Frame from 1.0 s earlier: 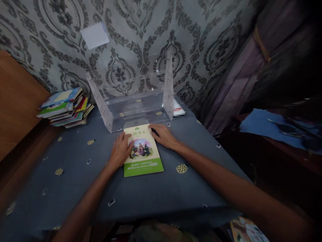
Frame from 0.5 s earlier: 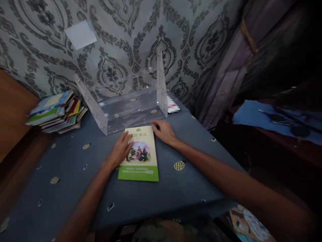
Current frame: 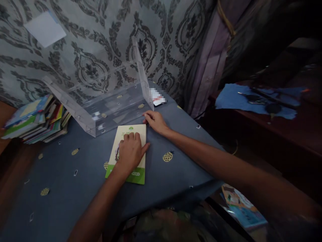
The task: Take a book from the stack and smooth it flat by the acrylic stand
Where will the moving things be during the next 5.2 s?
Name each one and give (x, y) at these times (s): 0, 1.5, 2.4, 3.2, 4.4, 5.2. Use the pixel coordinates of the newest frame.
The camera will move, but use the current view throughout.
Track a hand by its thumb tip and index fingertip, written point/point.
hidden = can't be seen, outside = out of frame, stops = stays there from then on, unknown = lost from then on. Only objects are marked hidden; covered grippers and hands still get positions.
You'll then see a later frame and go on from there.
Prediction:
green and cream illustrated book: (128, 152) (124, 150) (123, 149) (120, 150) (120, 148) (122, 147)
left hand: (147, 143)/(138, 139) (140, 141)/(136, 145) (143, 147)/(139, 142) (137, 161)/(129, 148) (134, 169)/(132, 154) (131, 167)/(133, 160)
right hand: (144, 115)/(141, 117) (144, 118)/(141, 123) (139, 128)/(141, 134) (137, 135)/(139, 137) (134, 139)/(129, 135) (134, 144)/(131, 145)

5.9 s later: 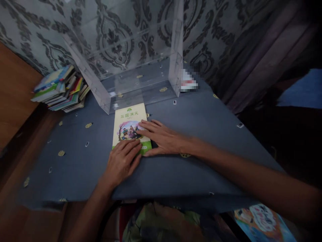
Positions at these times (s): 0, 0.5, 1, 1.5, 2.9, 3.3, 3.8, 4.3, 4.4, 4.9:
left hand: (140, 154)/(144, 146) (123, 133)/(118, 124) (124, 127)/(121, 119) (124, 123)/(122, 118) (124, 119)/(123, 114) stops
right hand: (143, 156)/(135, 132) (144, 157)/(136, 132) (138, 137)/(136, 121) (137, 125)/(138, 111) (138, 125)/(138, 112) (138, 125)/(138, 112) (138, 125)/(138, 113) (140, 124)/(138, 113) (140, 122)/(138, 113) (140, 116)/(138, 110)

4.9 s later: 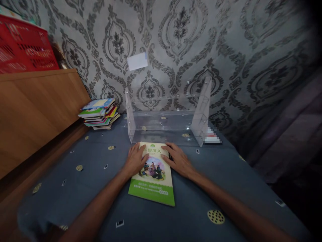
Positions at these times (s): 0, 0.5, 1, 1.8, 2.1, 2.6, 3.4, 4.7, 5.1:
left hand: (147, 154)/(145, 146) (147, 156)/(148, 147) (167, 160)/(161, 153) (174, 163)/(167, 153) (172, 161)/(167, 153) (171, 160)/(167, 155) (170, 159)/(168, 154) (172, 162)/(168, 153) (156, 151)/(156, 150)
right hand: (162, 155)/(160, 148) (169, 154)/(163, 147) (177, 144)/(170, 142) (180, 141)/(174, 143) (181, 140)/(175, 143) (181, 141)/(175, 145) (181, 141)/(176, 145) (176, 145)/(174, 146) (171, 154)/(171, 142)

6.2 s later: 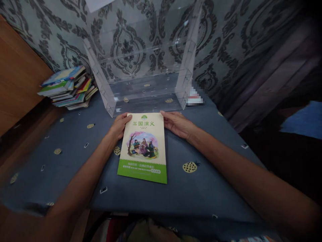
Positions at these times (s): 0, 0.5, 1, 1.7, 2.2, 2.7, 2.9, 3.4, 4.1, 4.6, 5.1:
green and cream illustrated book: (143, 145) (143, 146) (144, 145) (145, 144) (148, 143) (151, 141) (152, 141) (152, 142) (152, 143) (151, 143) (149, 144)
left hand: (135, 115)/(135, 115) (135, 116)/(134, 116) (135, 119)/(135, 115) (147, 147)/(153, 138) (156, 179)/(167, 164) (153, 176)/(167, 165) (152, 174)/(167, 165) (152, 173)/(163, 165) (152, 173)/(162, 165) (153, 177)/(163, 165) (152, 173)/(160, 165)
right hand: (157, 112)/(158, 115) (153, 115)/(154, 119) (153, 115)/(157, 120) (154, 114)/(158, 118) (157, 116)/(155, 109) (160, 132)/(156, 127) (164, 141)/(158, 139) (161, 157)/(156, 159) (160, 161)/(156, 159) (160, 173)/(155, 161) (159, 175)/(152, 158)

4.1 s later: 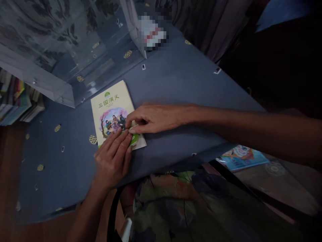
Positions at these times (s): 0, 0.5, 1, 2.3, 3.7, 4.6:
green and cream illustrated book: (116, 118) (116, 118) (115, 120) (109, 125) stops
left hand: (129, 147)/(135, 134) (134, 149)/(136, 134) (130, 146)/(133, 135) (91, 134)/(96, 124) (129, 100)/(126, 102) (131, 102)/(126, 100)
right hand: (130, 132)/(129, 132) (136, 143)/(128, 134) (137, 144)/(127, 132) (129, 68)/(125, 77) (131, 61)/(126, 73) (129, 67)/(129, 83)

